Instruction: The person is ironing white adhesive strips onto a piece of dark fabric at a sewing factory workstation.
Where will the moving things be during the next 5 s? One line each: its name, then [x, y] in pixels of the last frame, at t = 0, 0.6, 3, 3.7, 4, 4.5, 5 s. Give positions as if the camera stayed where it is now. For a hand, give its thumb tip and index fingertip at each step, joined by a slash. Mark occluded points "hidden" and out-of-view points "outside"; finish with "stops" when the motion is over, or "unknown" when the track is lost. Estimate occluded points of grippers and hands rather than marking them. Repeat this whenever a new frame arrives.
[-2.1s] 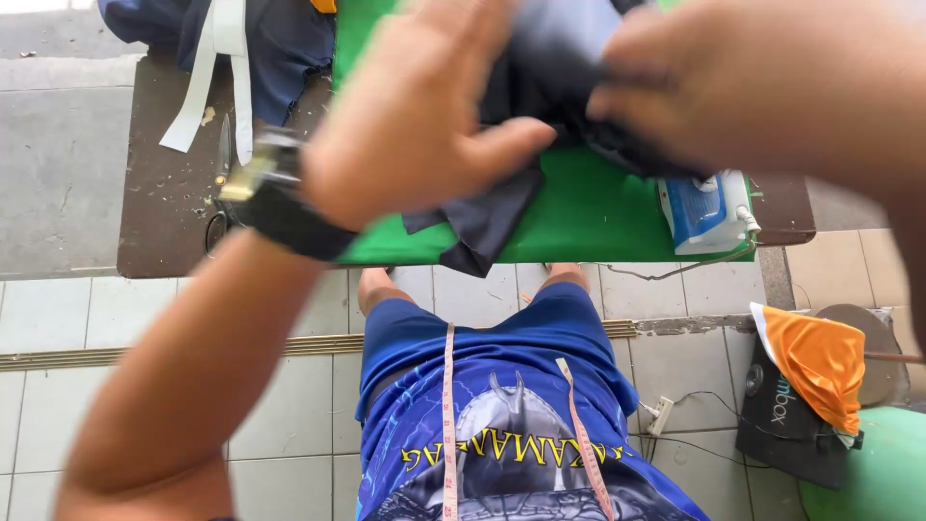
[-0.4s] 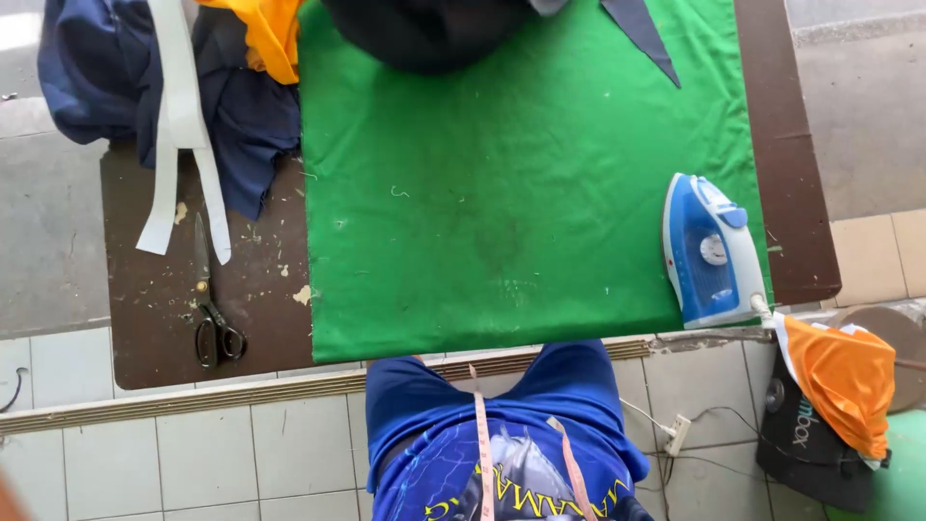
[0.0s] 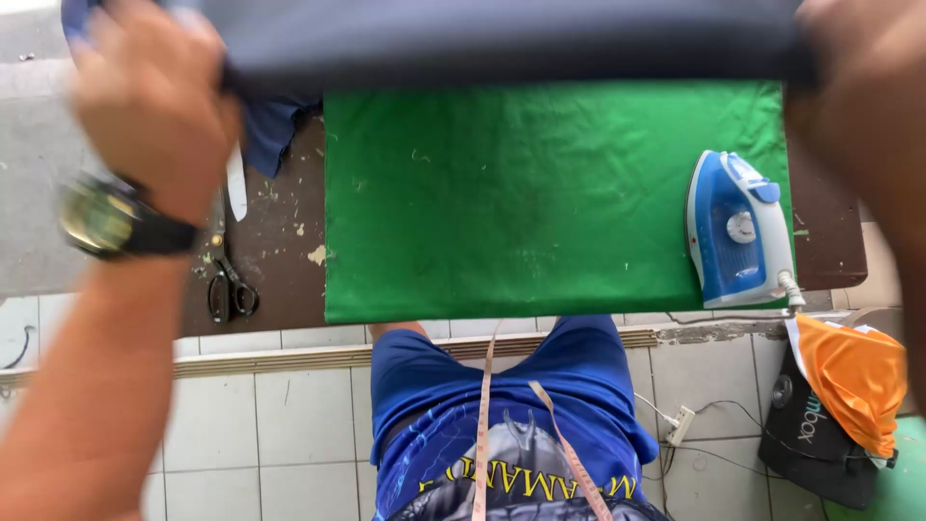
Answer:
dark navy fabric piece: [506, 41] [455, 151] [508, 78] [483, 133] [481, 153] [486, 172] [465, 148]
blue and white iron: [739, 232] [739, 232] [739, 232] [739, 232] [739, 232] [739, 232] [746, 213]
left hand: [194, 53]/[191, 32] [258, 265]/[277, 252] [198, 216]/[192, 211] [309, 286]/[303, 290] [292, 281]/[287, 284] [315, 293]/[302, 296] [311, 294]/[295, 291]
right hand: [821, 67]/[830, 60] [670, 256]/[642, 240] [800, 176]/[839, 156] [661, 259]/[670, 262] [677, 262]/[695, 264] [678, 271]/[703, 271] [775, 223]/[804, 194]

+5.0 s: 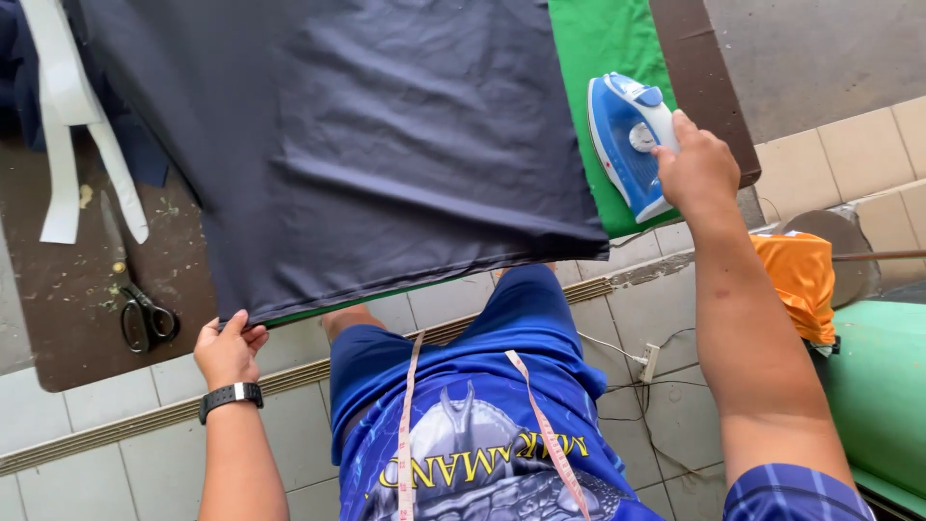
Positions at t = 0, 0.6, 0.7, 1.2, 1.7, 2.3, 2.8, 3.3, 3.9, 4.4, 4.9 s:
dark navy fabric piece: [369, 137] [380, 172] [378, 171] [397, 168] [401, 179] [318, 143] [380, 175] [397, 179] [390, 144] [347, 85] [413, 164]
blue and white iron: [637, 145] [672, 130] stops
left hand: [240, 312]/[225, 313] [238, 316]/[232, 320] [238, 316]/[234, 319] [268, 329]/[266, 332] [263, 339]/[265, 342] outside [215, 294]/[219, 304] [242, 318]/[248, 325] [338, 200]/[296, 164] [170, 140]/[145, 135] [85, 109]/[47, 104]
right hand: [658, 147]/[678, 114] [578, 226]/[603, 213] [576, 228]/[590, 223] [618, 216]/[629, 207] [624, 228]/[635, 218] [672, 66]/[662, 79] [609, 163]/[597, 158] [609, 206]/[603, 200] [505, 218]/[533, 171] [512, 221]/[545, 176] [516, 200]/[533, 162]

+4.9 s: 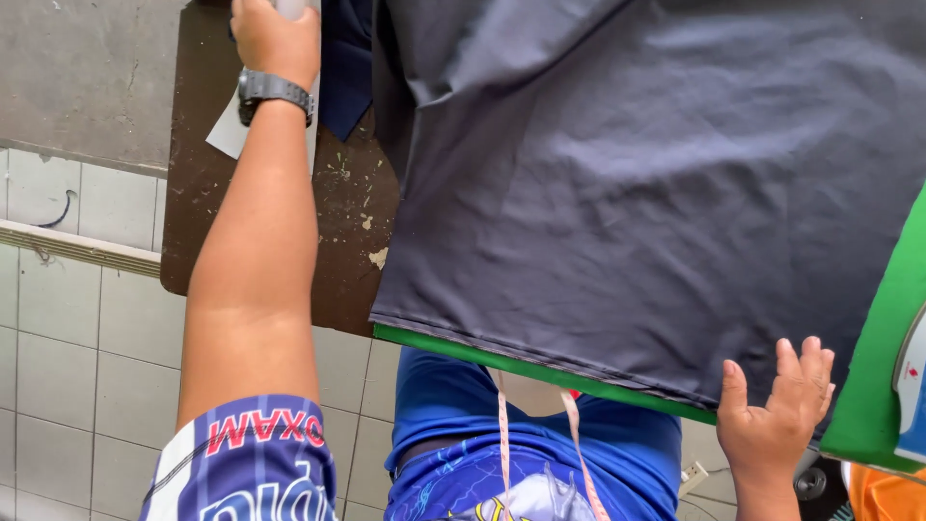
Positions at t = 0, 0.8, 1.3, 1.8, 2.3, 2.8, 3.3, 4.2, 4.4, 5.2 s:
white adhesive strip: [294, 9] [499, 288] [684, 385] [720, 374] [732, 377] [732, 367] [717, 350] [724, 362] stops
white adhesive strip: hidden [358, 81] [358, 81] [358, 81] [358, 81] [358, 81] [358, 81] [354, 81] [311, 147] [486, 295]
left hand: [303, 7]/outside [509, 382]/[513, 377] [597, 377]/[609, 378] [639, 356]/[655, 353] [636, 358]/[655, 355] [637, 349]/[654, 344] [570, 344]/[580, 322] [311, 50]/[315, 69] [283, 125]/[279, 153] [463, 316]/[466, 305]
right hand: [731, 368]/[784, 345] [538, 368]/[549, 329] [728, 368]/[720, 362] [780, 384]/[791, 389] [815, 393]/[818, 394] [812, 382]/[817, 385] [800, 371]/[821, 382] [828, 374]/[830, 393] [828, 373]/[829, 392] [829, 397]/[829, 407]

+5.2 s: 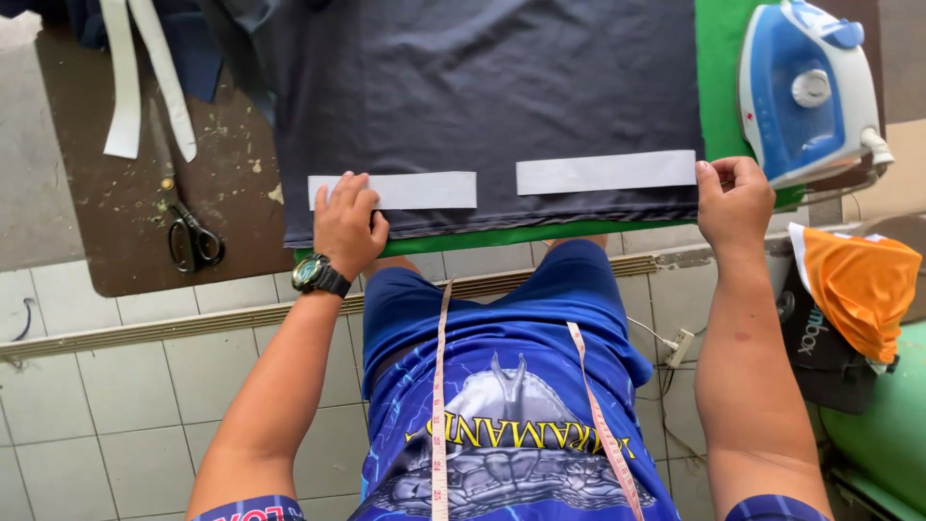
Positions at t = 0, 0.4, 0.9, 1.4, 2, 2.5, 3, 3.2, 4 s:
blue and white iron: [810, 95] [810, 95] [807, 108] [754, 151] [717, 172] [677, 162] [613, 168] [587, 170] [567, 169]
left hand: [377, 215]/[375, 203] [593, 244]/[595, 188] [661, 237]/[665, 163] [662, 236]/[661, 161] [652, 230]/[634, 172] [604, 221]/[584, 181] [542, 226]/[524, 196] [520, 222]/[508, 203] [483, 209]/[461, 172]
right hand: [704, 163]/[710, 173] [893, 39]/outside [805, 45]/[838, 41] [750, 141]/[766, 98] [718, 172]/[729, 135] [670, 166]/[678, 128] [598, 176]/[604, 137] [565, 181]/[576, 143] [542, 184]/[552, 144]

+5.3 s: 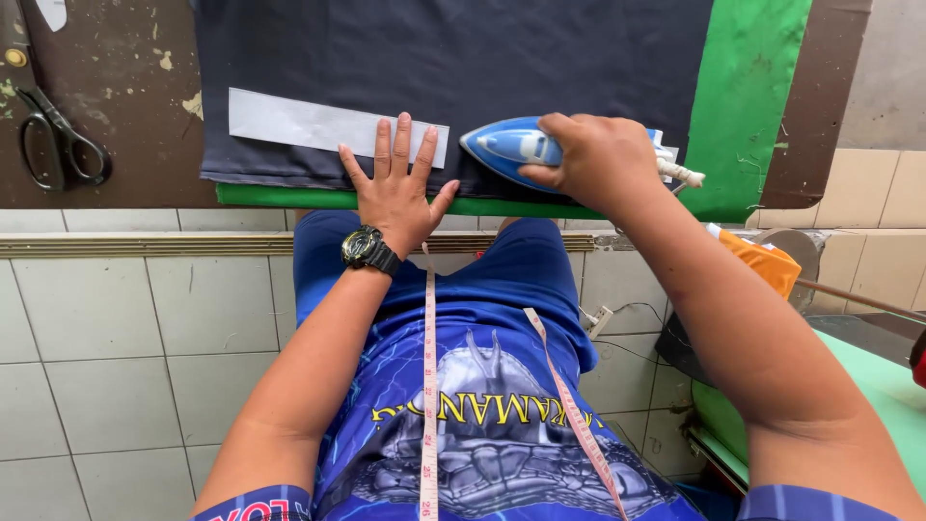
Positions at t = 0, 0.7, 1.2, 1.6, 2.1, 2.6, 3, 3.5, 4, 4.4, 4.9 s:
blue and white iron: [550, 153] [596, 152] [571, 147] [547, 153] [686, 173] [828, 228] [694, 187] [598, 177] [617, 194] [570, 174] [517, 138]
white adhesive strip: [337, 129] [337, 129] [337, 129] [337, 129] [337, 129] [337, 129] [337, 129] [341, 122] [348, 121] [347, 120] [252, 123]
left hand: [457, 182]/[434, 128] [458, 181]/[432, 127] [458, 184]/[428, 129] [457, 182]/[418, 125] [460, 181]/[417, 121] [458, 183]/[418, 120] [450, 194]/[407, 137] [407, 161]/[419, 115] [410, 155]/[422, 122] [417, 156]/[421, 121] [428, 152]/[420, 124]
right hand: [527, 170]/[544, 127] [576, 169]/[599, 125] [549, 166]/[567, 120] [519, 170]/[538, 126] [671, 186]/[697, 141] [815, 214]/[851, 197] [684, 193]/[713, 148] [593, 194]/[617, 136] [614, 212]/[636, 165] [560, 196]/[578, 142] [514, 159]/[528, 100]

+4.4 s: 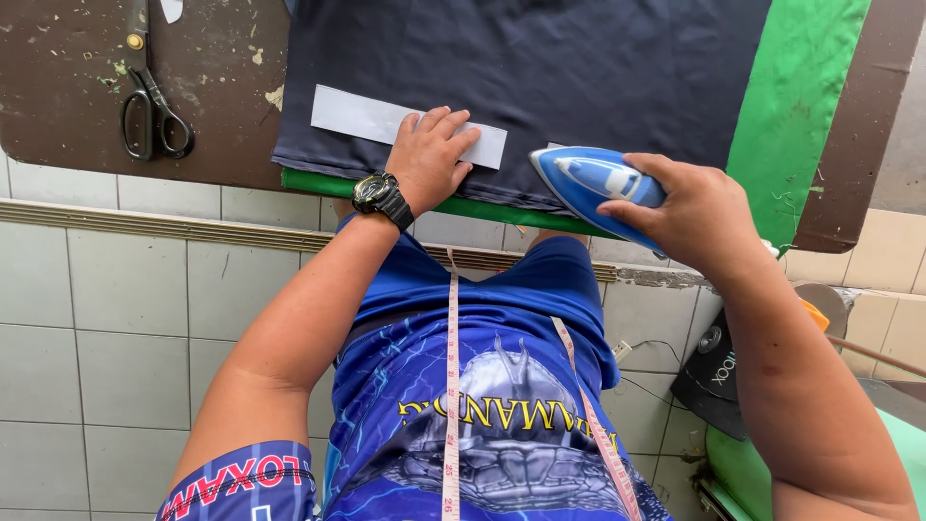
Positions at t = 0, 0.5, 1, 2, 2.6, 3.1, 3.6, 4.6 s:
blue and white iron: [615, 191] [570, 152] [547, 148] [386, 127] [386, 129] [350, 123] [395, 136] [352, 134]
white adhesive strip: [408, 126] [324, 119] [324, 119] [324, 119] [324, 119] [324, 119] [324, 119] hidden
left hand: [467, 165]/[476, 133] [477, 162]/[474, 136] [461, 161]/[459, 138] [306, 137]/[283, 105] [296, 154]/[282, 125] [353, 226]/[346, 206] [361, 212]/[328, 171] [300, 157]/[263, 125]
right hand: [605, 209]/[625, 162] [566, 170]/[584, 119] [537, 163]/[552, 115] [353, 145]/[383, 114] [356, 146]/[386, 111] [319, 133]/[340, 96] [367, 147]/[390, 108] [318, 147]/[336, 110]

